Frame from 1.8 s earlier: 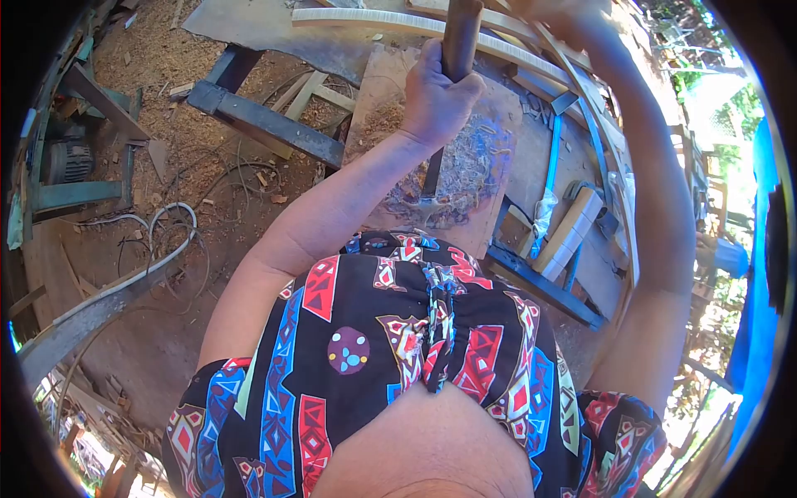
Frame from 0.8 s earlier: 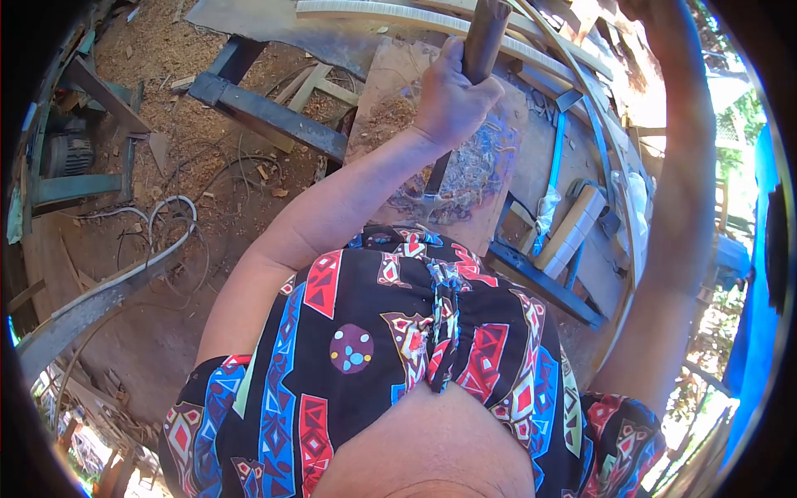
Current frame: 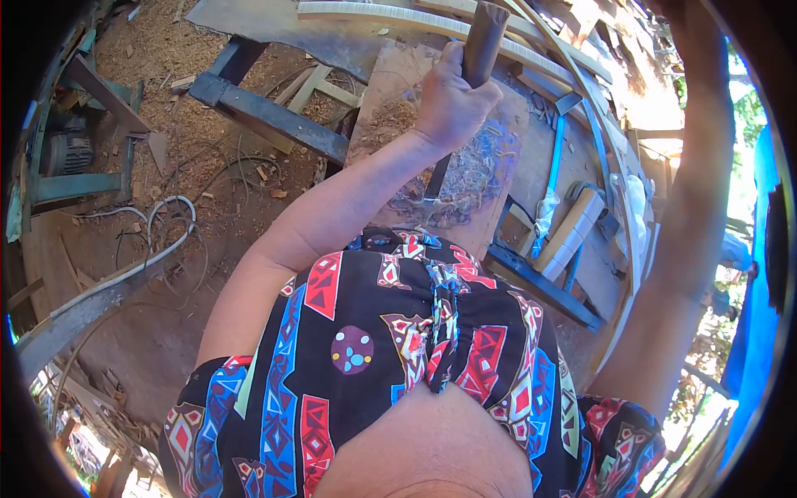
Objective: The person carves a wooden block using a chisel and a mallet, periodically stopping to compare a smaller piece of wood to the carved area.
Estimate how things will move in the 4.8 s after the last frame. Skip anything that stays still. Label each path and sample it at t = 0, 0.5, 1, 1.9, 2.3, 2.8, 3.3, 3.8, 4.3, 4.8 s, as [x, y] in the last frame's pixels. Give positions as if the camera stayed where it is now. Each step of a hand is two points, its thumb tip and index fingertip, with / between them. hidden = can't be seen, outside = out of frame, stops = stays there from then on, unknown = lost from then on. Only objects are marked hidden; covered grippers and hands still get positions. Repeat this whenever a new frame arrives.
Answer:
chisel with dark wooden handle: [471, 85] [467, 83] [464, 82] [470, 85] [467, 87] [464, 87] [471, 92] [454, 126] [365, 99] [439, 183]
wooden block used as mallet: hidden hidden [505, 12] [532, 5] [520, 12] [557, 6] [553, 25] [549, 48] [512, 137] [519, 138]
left hand: [491, 86]/[480, 63] [486, 83]/[475, 63] [484, 83]/[471, 67] [483, 85]/[472, 73] [486, 89]/[474, 76] [479, 88]/[467, 75] [485, 94]/[475, 79] [472, 125]/[463, 110] [396, 86]/[379, 80] [428, 199]/[427, 176]

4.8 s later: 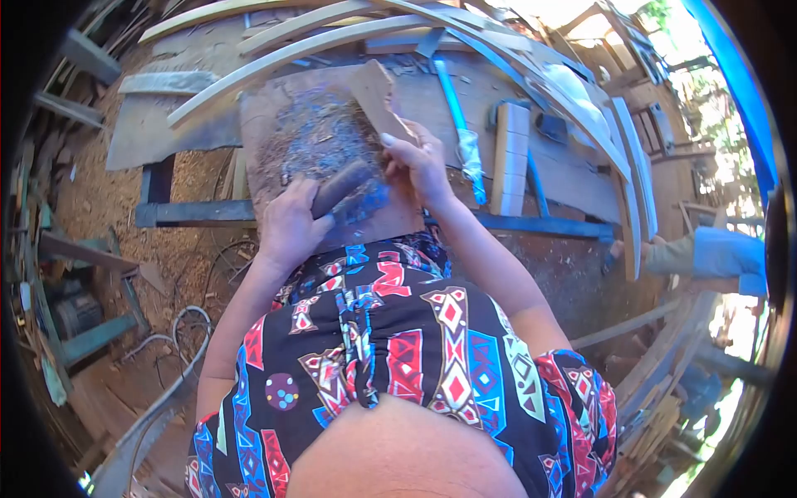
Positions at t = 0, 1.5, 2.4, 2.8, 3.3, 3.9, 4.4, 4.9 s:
chisel with dark wooden handle: [331, 195] [300, 176] [296, 191] [316, 236] [311, 220] [274, 223] [252, 194] [254, 190]
wooden block used as mallet: [381, 107] [384, 113] [384, 113] [380, 113] [378, 113] [440, 102] [455, 134] [499, 146]
left hand: [330, 216]/[317, 197] [311, 203]/[302, 193] [304, 216]/[301, 192] [304, 255]/[315, 206] [302, 243]/[306, 193] [277, 250]/[276, 212] [268, 207]/[251, 196] [270, 207]/[252, 193]
right hand: [387, 138]/[390, 120] [389, 151]/[394, 122] [388, 154]/[397, 120] [381, 158]/[393, 123] [379, 159]/[393, 121] [446, 135]/[450, 118] [461, 163]/[483, 125] [611, 419]/[563, 441]

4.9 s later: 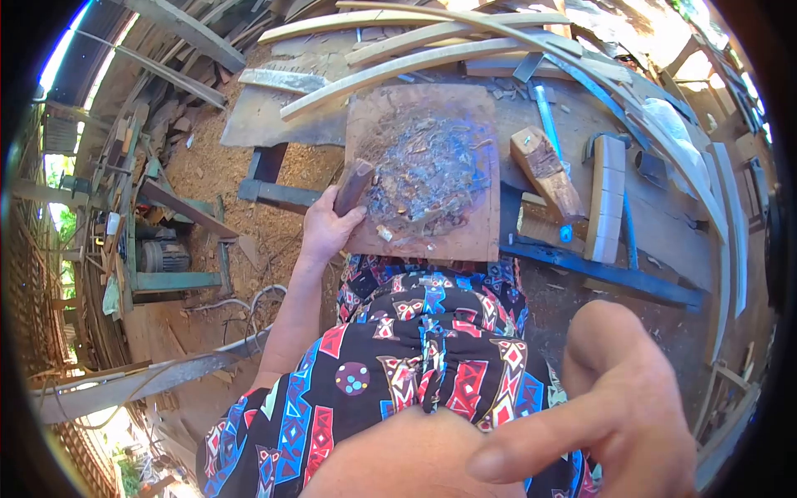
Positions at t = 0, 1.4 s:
chisel with dark wooden handle: [350, 193] [302, 187]
left hand: [361, 210]/[348, 195] [325, 181]/[317, 174]
right hand: outside [503, 191]/[508, 163]

